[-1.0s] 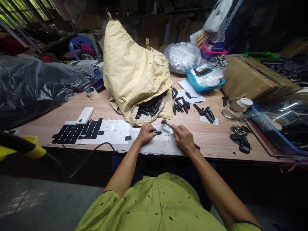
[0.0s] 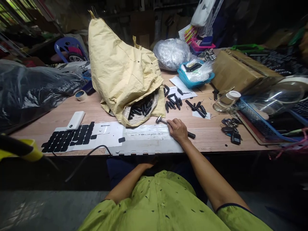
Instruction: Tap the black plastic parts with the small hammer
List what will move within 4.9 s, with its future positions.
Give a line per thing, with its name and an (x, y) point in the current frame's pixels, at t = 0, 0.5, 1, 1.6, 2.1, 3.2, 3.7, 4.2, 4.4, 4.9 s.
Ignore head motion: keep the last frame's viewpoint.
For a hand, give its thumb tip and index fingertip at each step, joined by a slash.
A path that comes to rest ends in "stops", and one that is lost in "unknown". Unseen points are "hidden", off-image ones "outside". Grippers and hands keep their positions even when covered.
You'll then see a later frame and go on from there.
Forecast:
small hammer with black handle: (173, 126) (173, 127) (173, 127) (173, 127) (162, 134) (173, 127) stops
black plastic part: hidden hidden (147, 111) (150, 129) (150, 130) (151, 130) (168, 169) hidden hidden hidden
right hand: (169, 124)/(166, 122) (169, 124)/(166, 122) (169, 124)/(166, 122) (169, 124)/(167, 122) (160, 133)/(156, 131) (170, 124)/(167, 122) stops

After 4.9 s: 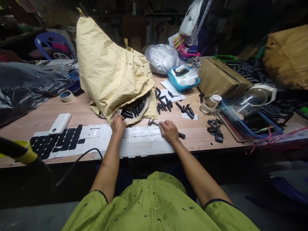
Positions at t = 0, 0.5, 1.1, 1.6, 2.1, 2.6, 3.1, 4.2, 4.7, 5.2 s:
small hammer with black handle: (165, 128) (165, 128) (165, 128) (160, 132) (157, 139) (162, 132) (166, 127) stops
black plastic part: hidden (127, 118) (146, 133) (146, 133) (145, 132) (146, 133) (146, 133) hidden hidden hidden
black plastic part: hidden hidden hidden hidden hidden hidden hidden hidden (130, 115) (142, 126)
left hand: (123, 121)/(124, 118) (129, 120)/(128, 117) (147, 136)/(147, 131) (146, 135)/(147, 132) (146, 135)/(147, 133) (145, 135)/(146, 133) (145, 136)/(145, 134) (152, 174)/(153, 171) (129, 117)/(131, 114) (142, 129)/(142, 126)
right hand: (160, 125)/(158, 124) (160, 126)/(158, 124) (161, 126)/(159, 124) (159, 132)/(155, 129) (156, 139)/(151, 135) (161, 132)/(157, 128) (162, 125)/(159, 123) stops

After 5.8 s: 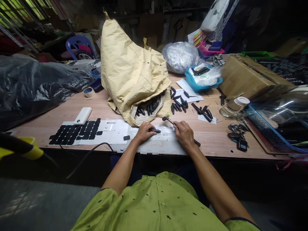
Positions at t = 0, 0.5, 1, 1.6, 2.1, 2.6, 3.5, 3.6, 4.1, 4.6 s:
small hammer with black handle: (178, 128) (167, 135) (169, 137) (177, 128) stops
black plastic part: (155, 130) (155, 130) (155, 131) (154, 131) (163, 171) hidden hidden hidden hidden hidden
black plastic part: hidden hidden hidden hidden hidden hidden (145, 109) (145, 109) (153, 131) (153, 131)
left hand: (155, 133)/(155, 130) (155, 133)/(154, 131) (155, 133)/(155, 131) (154, 133)/(154, 131) (163, 176)/(163, 172) (159, 174)/(161, 170) (147, 111)/(146, 111) (148, 111)/(146, 111) (152, 133)/(152, 131) (153, 133)/(153, 131)
right hand: (174, 125)/(171, 123) (165, 135)/(160, 132) (168, 135)/(164, 133) (172, 126)/(169, 124) stops

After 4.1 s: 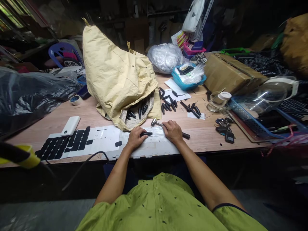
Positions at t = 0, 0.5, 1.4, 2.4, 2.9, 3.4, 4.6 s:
small hammer with black handle: (168, 128) (168, 128) (163, 137) (173, 129) stops
black plastic part: (147, 133) (147, 134) (148, 134) (148, 134) (166, 169) hidden hidden
left hand: (146, 135)/(146, 133) (147, 136)/(146, 133) (149, 135)/(148, 133) (148, 135)/(148, 134) (164, 170)/(165, 166) unknown
right hand: (164, 126)/(161, 124) (164, 126)/(161, 124) (162, 137)/(157, 134) (167, 126)/(164, 125) stops

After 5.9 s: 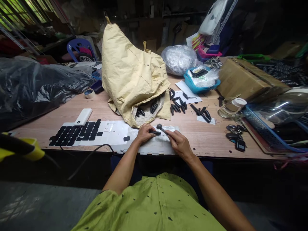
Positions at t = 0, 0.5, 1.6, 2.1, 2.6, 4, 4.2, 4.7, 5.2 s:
small hammer with black handle: (170, 136) (178, 130) (177, 129) (177, 129) (177, 130) (177, 130) (178, 130) (168, 136) (168, 136)
left hand: (155, 135)/(156, 132) (154, 135)/(155, 132) (158, 169)/(163, 168) (160, 163)/(163, 161) (164, 174)/(165, 171) (155, 134)/(155, 132) stops
right hand: (169, 136)/(163, 132) (173, 127)/(170, 125) (172, 127)/(169, 125) (172, 127)/(170, 125) (172, 127)/(170, 125) (172, 127)/(170, 125) (173, 126)/(170, 125) (166, 136)/(161, 133) (167, 136)/(162, 132)

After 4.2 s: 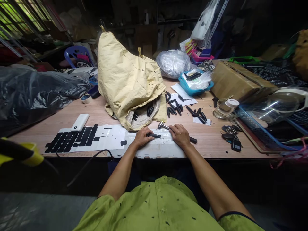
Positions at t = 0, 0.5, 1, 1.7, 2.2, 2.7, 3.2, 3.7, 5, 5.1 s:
small hammer with black handle: (175, 132) (165, 139) (166, 139) (177, 131) (177, 131) (177, 131) (176, 131) (176, 131) (166, 137) (164, 140)
black plastic part: (154, 135) (154, 135) (156, 135) (155, 137) (167, 179) hidden hidden hidden hidden hidden
black plastic part: hidden hidden hidden hidden hidden hidden hidden (147, 113) (153, 135) (152, 135)
left hand: (153, 138)/(153, 135) (154, 138)/(153, 136) (154, 138)/(154, 135) (153, 138)/(153, 136) (164, 182)/(165, 178) (161, 175)/(162, 170) (153, 113)/(154, 114) (147, 112)/(146, 113) (153, 137)/(153, 134) (153, 137)/(153, 134)
right hand: (170, 129)/(168, 128) (163, 139)/(159, 136) (165, 139)/(160, 135) (172, 128)/(170, 127) (172, 128)/(169, 127) (172, 128)/(169, 127) (172, 129)/(169, 127) (171, 128)/(169, 127) (165, 137)/(160, 135) (163, 139)/(158, 136)

